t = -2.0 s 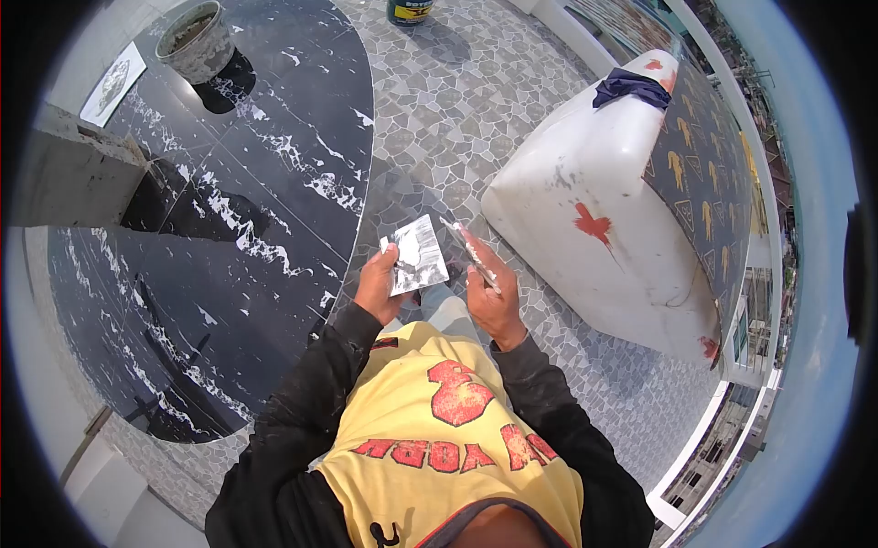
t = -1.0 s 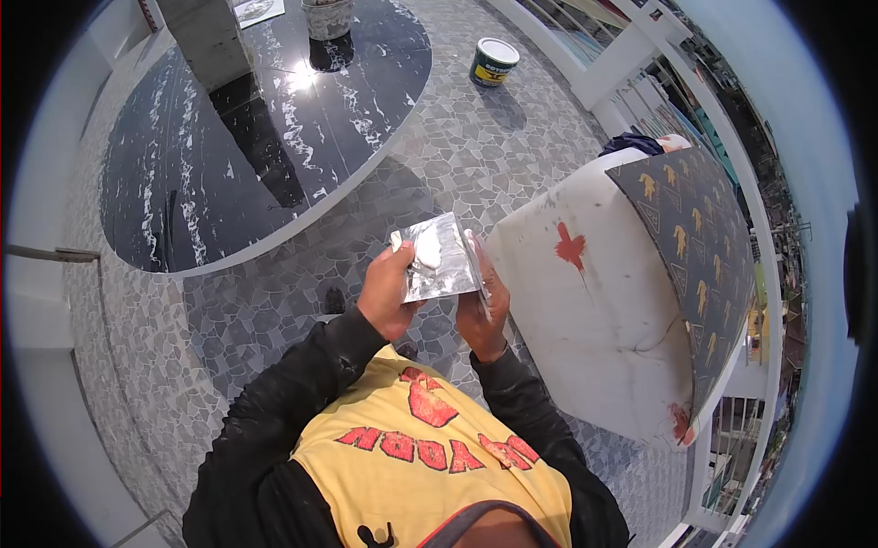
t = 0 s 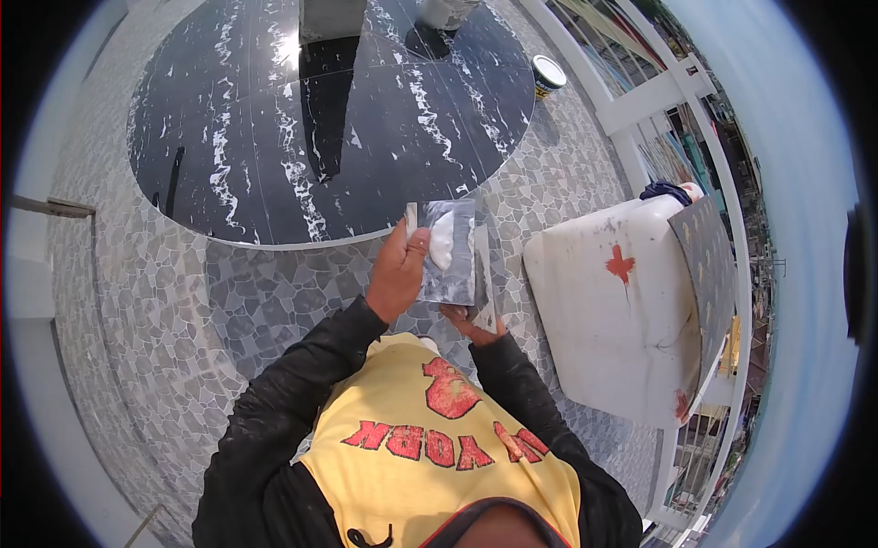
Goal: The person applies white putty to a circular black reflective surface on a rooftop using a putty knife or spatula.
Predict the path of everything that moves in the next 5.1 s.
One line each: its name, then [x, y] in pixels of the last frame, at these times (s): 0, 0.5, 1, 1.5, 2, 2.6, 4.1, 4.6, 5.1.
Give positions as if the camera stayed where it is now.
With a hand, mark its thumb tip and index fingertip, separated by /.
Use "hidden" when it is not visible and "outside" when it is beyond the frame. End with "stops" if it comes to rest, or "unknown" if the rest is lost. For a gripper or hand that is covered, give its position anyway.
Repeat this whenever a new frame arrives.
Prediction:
metal putty scraper with white grip: [443, 252] [509, 268] [538, 312] [534, 313] [552, 296] [535, 321] [518, 331] [524, 300] [518, 314]
metal putty scraper with white grip: [483, 278] [525, 294] [551, 336] [502, 402] [525, 358] [511, 355] [546, 380] [535, 353] [556, 366]
left hand: [425, 230]/[429, 218] [505, 245]/[501, 237] [542, 289]/[539, 297] [538, 285]/[536, 294] [546, 263]/[560, 287] [527, 317]/[529, 321] [496, 320]/[518, 324] [529, 270]/[542, 293] [519, 273]/[532, 295]
right hand: [481, 274]/[459, 277] [526, 283]/[501, 273] [553, 330]/[540, 323] [500, 416]/[500, 411] [531, 366]/[537, 360] [526, 357]/[523, 350] [524, 397]/[548, 387] [515, 355]/[553, 330] [528, 357]/[536, 349]

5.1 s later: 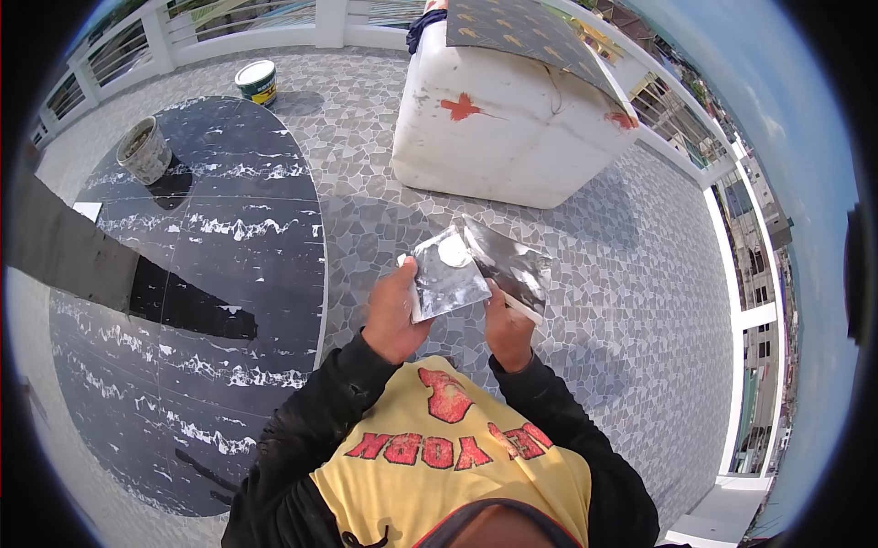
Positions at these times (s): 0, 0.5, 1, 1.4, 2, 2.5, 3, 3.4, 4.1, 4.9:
metal putty scraper with white grip: [444, 274] [464, 280] [468, 269] [447, 267] [441, 225] [489, 278] [428, 263] [459, 271] [446, 241] [443, 279]
metal putty scraper with white grip: [508, 266] [533, 280] [497, 261] [544, 273] [526, 287] [529, 283] [555, 262] [506, 285] [542, 277] [520, 282]
left hand: [409, 256]/[435, 252] [433, 262]/[455, 261] [437, 245]/[458, 241] [419, 241]/[444, 242] [410, 225]/[426, 220] [468, 298]/[487, 288] [405, 261]/[415, 256] [439, 251]/[461, 244] [418, 235]/[435, 221] [428, 295]/[439, 280]
right hand: [486, 286]/[483, 276] [507, 297]/[504, 288] [492, 272]/[498, 237] [555, 270]/[540, 266] [555, 285]/[546, 278] [542, 277]/[532, 269] [580, 264]/[568, 254] [501, 310]/[501, 269] [536, 298]/[539, 272] [540, 271]/[524, 267]

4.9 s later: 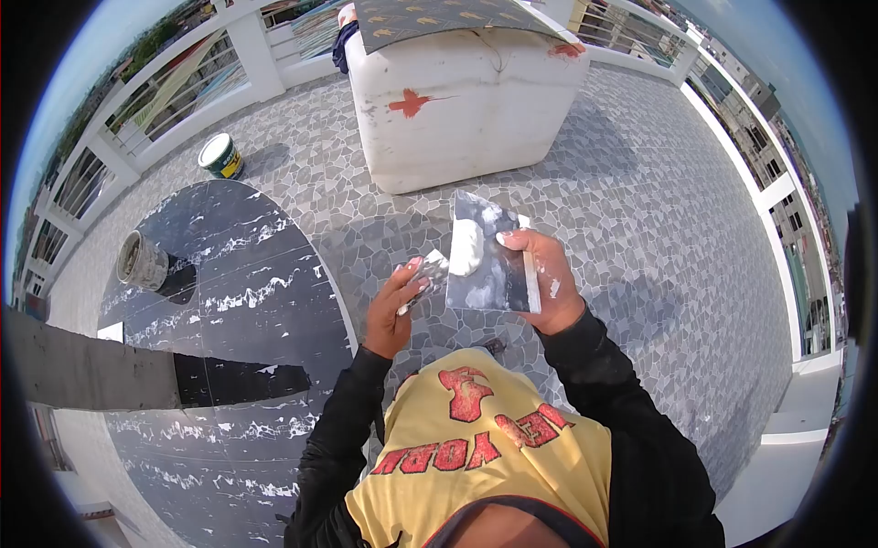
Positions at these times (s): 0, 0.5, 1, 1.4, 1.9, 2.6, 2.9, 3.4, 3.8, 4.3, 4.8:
metal putty scraper with white grip: [427, 277] [413, 256] [443, 274] [448, 265] [458, 276] [478, 285] [474, 280] [473, 282] [469, 283] [463, 280] [483, 290]
metal putty scraper with white grip: [490, 255] [444, 276] [507, 230] [489, 260] [641, 249] [584, 268] [568, 270] [569, 269] [561, 261] [580, 256] [566, 268]
left hand: [420, 297]/[423, 279] [408, 245]/[432, 252] [424, 255]/[441, 251] [430, 249]/[442, 236] [428, 264]/[445, 252] [446, 259]/[460, 241] [445, 260]/[455, 241] [444, 259]/[454, 245] [440, 259]/[450, 245] [436, 257]/[447, 243] [459, 267]/[471, 253]
right hand: [506, 237]/[489, 239] [457, 264]/[448, 263] [523, 236]/[512, 230] [502, 282]/[478, 258] [626, 228]/[625, 240] [580, 207]/[574, 253] [560, 208]/[559, 251] [560, 209]/[559, 251] [553, 209]/[553, 249] [579, 213]/[572, 241] [567, 217]/[553, 240]

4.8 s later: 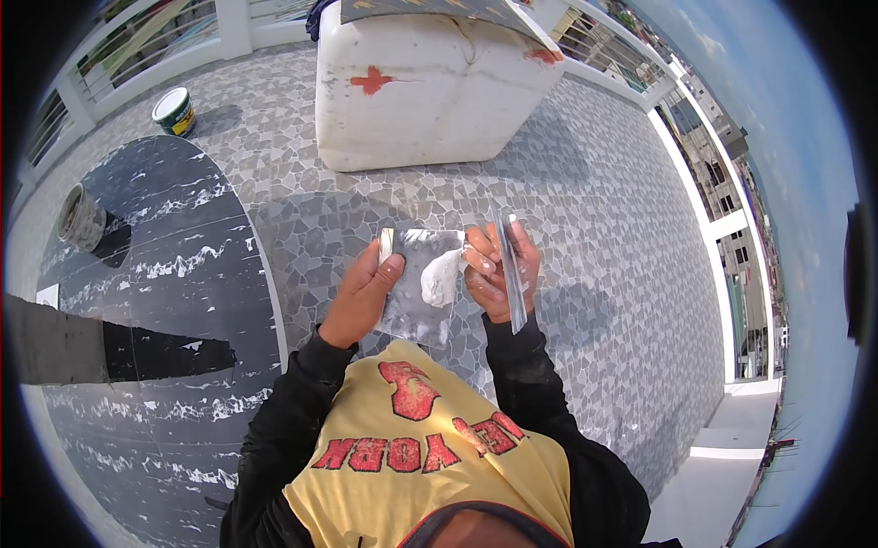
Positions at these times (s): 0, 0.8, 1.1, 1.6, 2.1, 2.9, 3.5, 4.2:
metal putty scraper with white grip: [418, 285] [411, 267] [394, 270] [380, 270] [374, 259] [359, 276] [381, 286] [470, 219]
metal putty scraper with white grip: [510, 271] [450, 272] [447, 277] [457, 231] [467, 234] [405, 278] [463, 258] [489, 198]
left hand: [396, 257]/[410, 244] [399, 296]/[407, 276] [377, 297]/[384, 287] [350, 264]/[361, 245] [343, 248]/[363, 231] [339, 295]/[344, 275] [362, 308]/[382, 298] [446, 215]/[443, 200]
right hand: [518, 219]/[501, 241] [482, 251]/[466, 247] [457, 241]/[428, 239] [458, 254]/[451, 227] [456, 259]/[440, 222] [425, 276]/[418, 269] [476, 237]/[460, 236] [495, 203]/[485, 185]

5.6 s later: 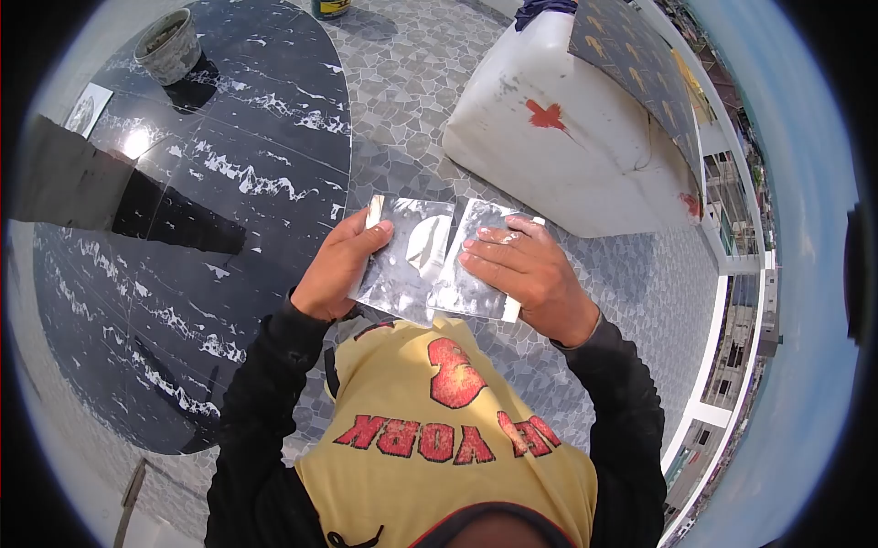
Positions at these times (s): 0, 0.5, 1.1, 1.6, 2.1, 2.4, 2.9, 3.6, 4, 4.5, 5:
metal putty scraper with white grip: [405, 258] [319, 142] [293, 143] [296, 140] [297, 139] [295, 141] [294, 140] [292, 143] [297, 141] stops
metal putty scraper with white grip: [480, 262] [467, 119] [379, 111] [360, 97] [356, 105] [359, 116] [356, 147] [369, 109] [357, 104] [361, 146] [357, 192]
left hand: [392, 225]/[408, 216] [304, 134]/[314, 132] [279, 122]/[276, 142] [285, 121]/[281, 141] [287, 121]/[282, 140] [286, 122]/[274, 138] [286, 122]/[272, 131] [283, 124]/[271, 134] [288, 121]/[275, 132] [286, 122]/[277, 132] [295, 120]/[280, 127]
right hand: [499, 274]/[474, 259] [468, 131]/[460, 119] [384, 116]/[384, 121] [365, 102]/[360, 93] [360, 114]/[356, 100] [364, 127]/[360, 110] [360, 164]/[361, 137] [371, 117]/[369, 104] [360, 116]/[357, 100] [369, 161]/[365, 138] [356, 209]/[359, 184]

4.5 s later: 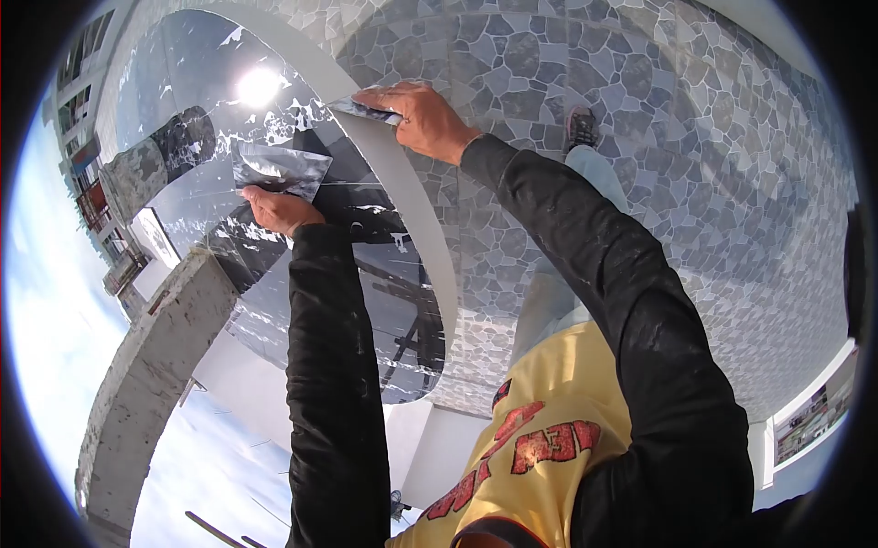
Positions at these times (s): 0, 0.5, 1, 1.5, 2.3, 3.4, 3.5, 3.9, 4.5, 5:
metal putty scraper with white grip: [365, 110] [412, 187] [319, 34] [348, 94] [416, 192] [379, 111] [356, 96] [397, 160] [468, 136] [347, 52]
right hand: [401, 115]/[357, 95] [429, 207]/[403, 182] [334, 42]/[309, 27] [380, 101]/[338, 83] [440, 212]/[407, 183] [401, 126]/[371, 102] [384, 108]/[353, 88] [426, 170]/[388, 148] [478, 159]/[463, 149] [367, 56]/[367, 50]

